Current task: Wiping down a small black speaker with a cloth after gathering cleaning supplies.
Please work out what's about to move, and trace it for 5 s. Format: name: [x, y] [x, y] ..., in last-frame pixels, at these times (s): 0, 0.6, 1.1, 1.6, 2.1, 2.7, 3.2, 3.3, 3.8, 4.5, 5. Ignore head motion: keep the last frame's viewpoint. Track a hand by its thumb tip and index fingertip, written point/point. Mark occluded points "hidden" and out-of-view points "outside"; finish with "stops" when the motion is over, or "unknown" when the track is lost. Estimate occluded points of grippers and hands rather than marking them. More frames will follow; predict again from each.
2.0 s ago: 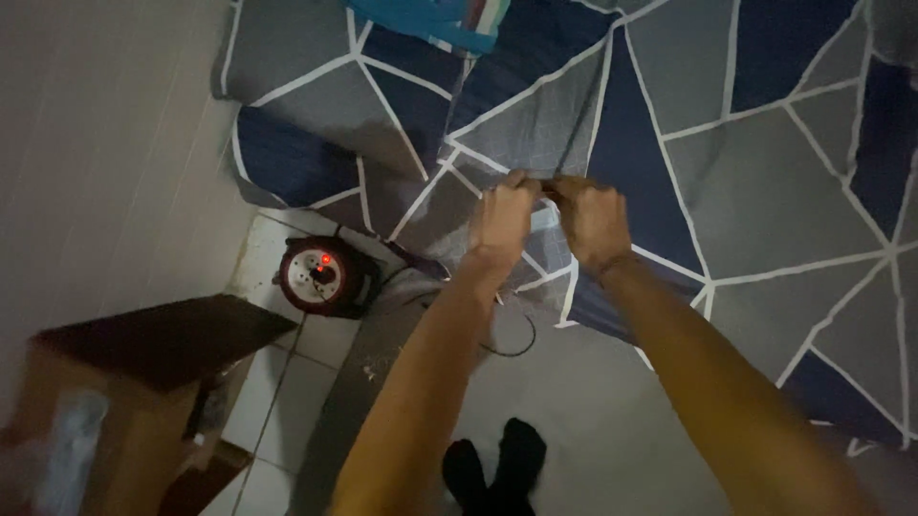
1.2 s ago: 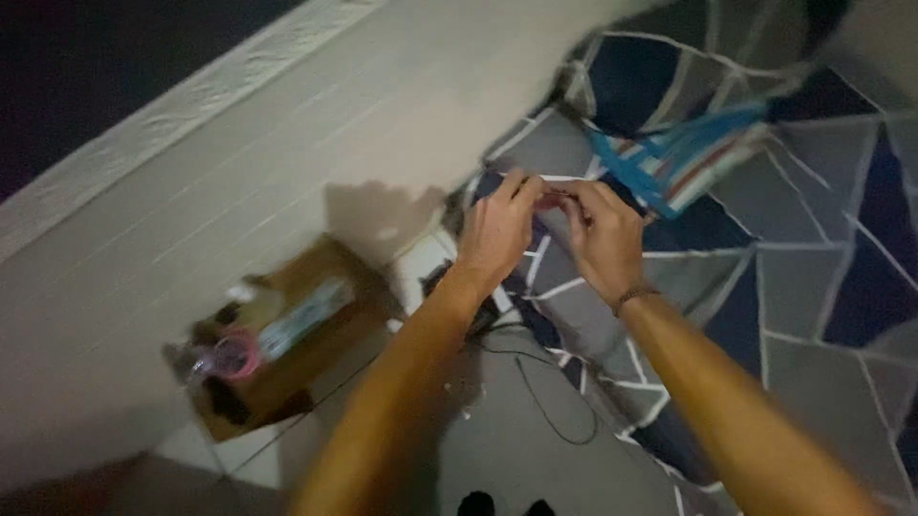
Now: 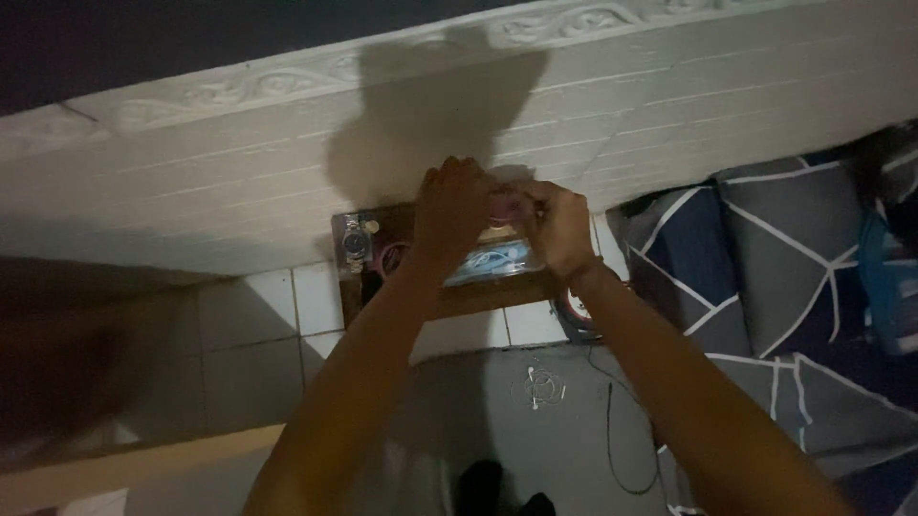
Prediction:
small pink packet: [505, 204] [529, 207] hidden hidden hidden hidden hidden hidden hidden hidden hidden
left hand: [486, 199]/[478, 189] [522, 202]/[517, 168] [782, 302]/[833, 255] unknown
right hand: [523, 209]/[521, 200] [558, 225]/[578, 171] [905, 355]/outside unknown

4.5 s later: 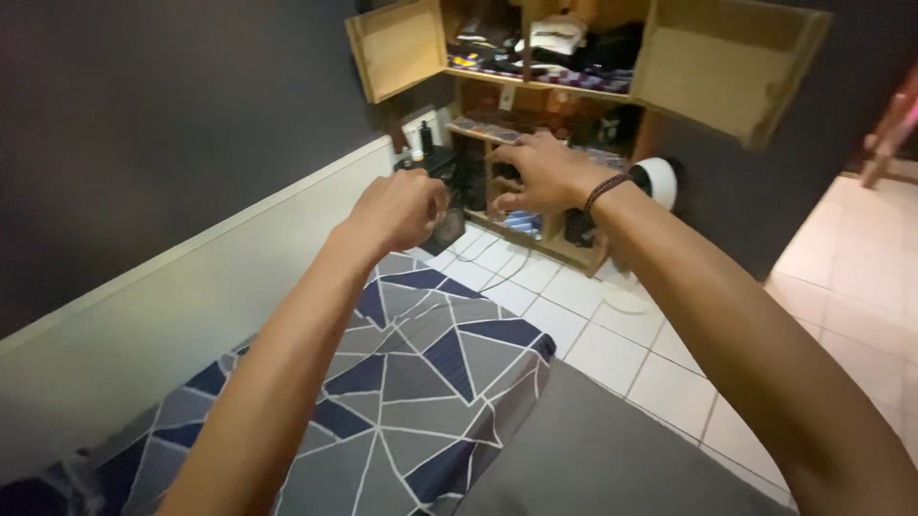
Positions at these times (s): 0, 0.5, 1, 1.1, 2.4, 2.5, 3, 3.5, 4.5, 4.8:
left hand: [428, 215]/[434, 215] [539, 176]/[543, 174] [600, 146]/[601, 132] [602, 139]/[606, 125] [630, 76]/[625, 72] [632, 70]/[629, 64] [646, 49]/[640, 46] [639, 45]/[636, 38] [588, 41]/[588, 26] [572, 38]/[571, 24]
right hand: [500, 211]/[493, 156] [585, 179]/[580, 133] [633, 148]/[628, 110] [637, 142]/[632, 106] [659, 76]/[656, 48] [660, 72]/[656, 44] [659, 60]/[654, 36] [652, 53]/[649, 32] [606, 41]/[599, 22] [594, 36]/[585, 17]

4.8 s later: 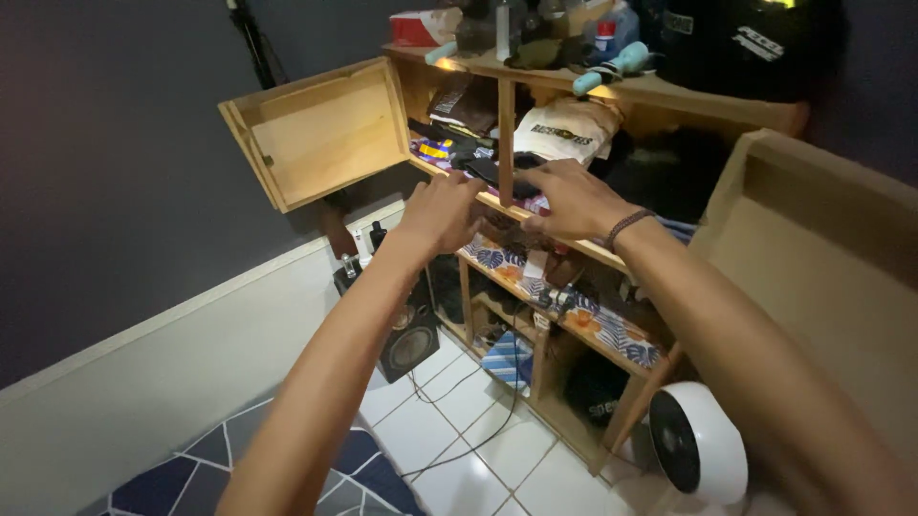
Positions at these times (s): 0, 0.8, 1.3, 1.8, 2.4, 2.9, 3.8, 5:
black bottle: [377, 236] [377, 236] [377, 236] [377, 236] [377, 236] [377, 236] [377, 236] [369, 254]
left hand: [479, 223]/[481, 188] [482, 168]/[477, 144] [471, 159]/[468, 139] [476, 130]/[478, 110] [489, 121]/[491, 105] [450, 129]/[451, 118] [354, 196]/[353, 190] [352, 240]/[350, 236]
right hand: [528, 230]/[513, 176] [511, 175]/[500, 136] [500, 164]/[492, 132] [499, 130]/[499, 106] [509, 123]/[511, 106] [467, 135]/[467, 123] [378, 182]/[374, 173] [362, 241]/[363, 230]

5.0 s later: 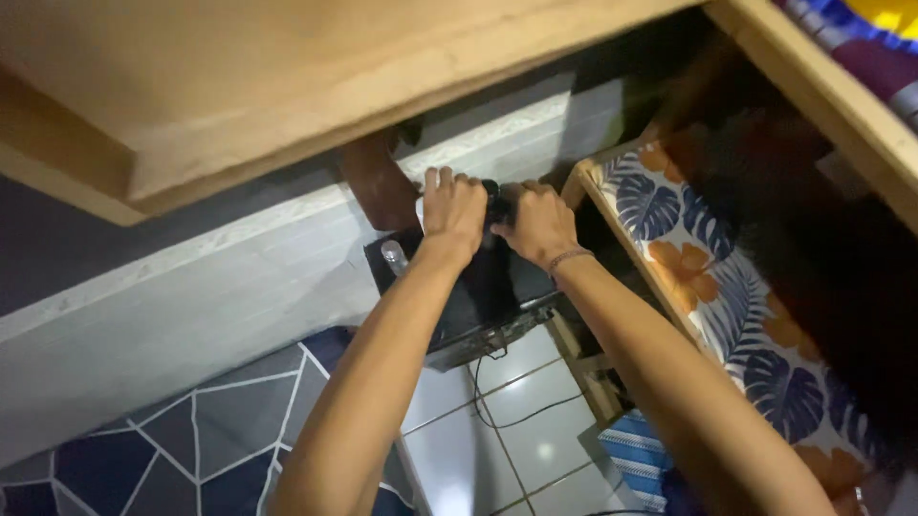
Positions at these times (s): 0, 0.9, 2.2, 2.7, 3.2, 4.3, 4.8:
black bottle: [495, 209] [488, 211] [677, 193] [698, 191] [681, 208] stops
white flashlight: [420, 214] [420, 214] [420, 214] [420, 214] [420, 214] [416, 278] [640, 301]
left hand: [473, 215]/[470, 194] [477, 223]/[469, 207] [650, 201]/[669, 186] [678, 253]/[701, 177] [523, 250]/[526, 196] [397, 273]/[408, 255] [648, 285]/[683, 260]
right hand: [499, 230]/[508, 191] [501, 226]/[513, 208] [695, 221]/[730, 188] [718, 217]/[754, 187] [557, 280]/[562, 231] [416, 271]/[430, 250] [666, 295]/[691, 257]

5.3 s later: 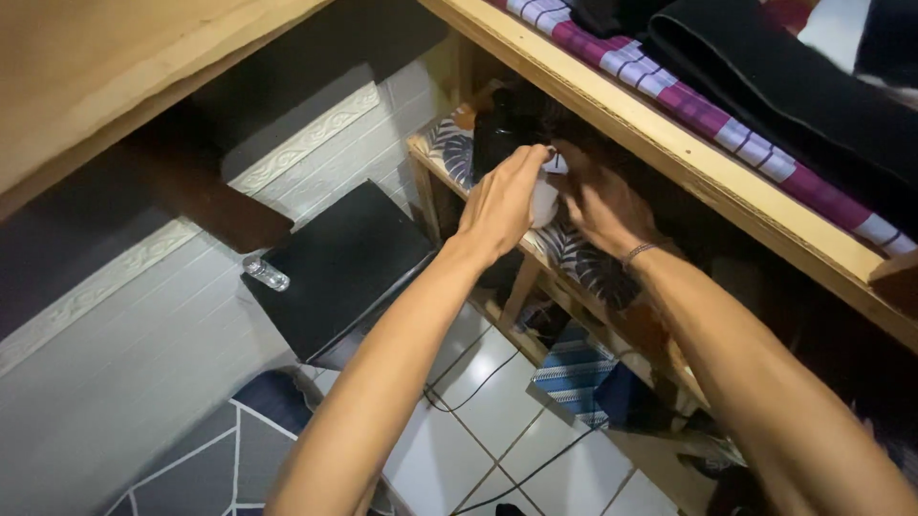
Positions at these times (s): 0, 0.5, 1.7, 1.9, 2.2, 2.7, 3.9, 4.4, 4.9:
white flashlight: [546, 186] [564, 180] [531, 178] stops
small clear glass bottle: [267, 274] [267, 274] [267, 274] [267, 274] [267, 274] hidden [496, 247] [548, 207] [554, 212]
left hand: [524, 187]/[545, 153] [547, 190]/[552, 168] [341, 296]/[342, 261] [269, 359]/[253, 339] [225, 384]/[196, 358] [217, 379]/[206, 357] [467, 255]/[473, 232] [544, 214]/[538, 206] [549, 235]/[545, 214]
right hand: [553, 180]/[557, 143] [576, 169]/[581, 146] [379, 286]/[353, 262] [305, 349]/[278, 325] [240, 377]/[211, 344] [228, 360]/[233, 355] [466, 247]/[483, 228] [549, 201]/[564, 178] [558, 215]/[576, 178]

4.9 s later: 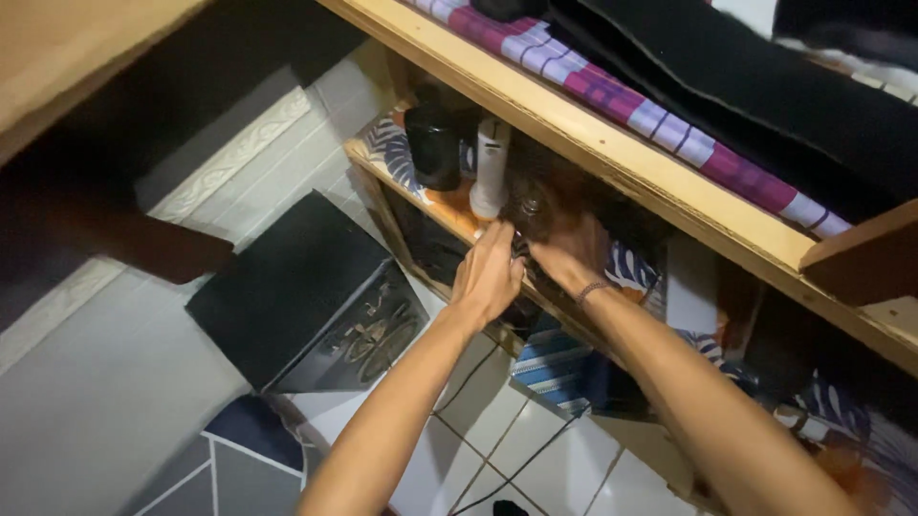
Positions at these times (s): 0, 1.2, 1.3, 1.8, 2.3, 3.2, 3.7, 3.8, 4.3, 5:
small clear glass bottle: [526, 218] hidden hidden hidden hidden hidden hidden hidden [528, 282] [528, 282]
olive green and black cloth: hidden hidden hidden hidden hidden hidden hidden hidden [97, 450] [194, 439]

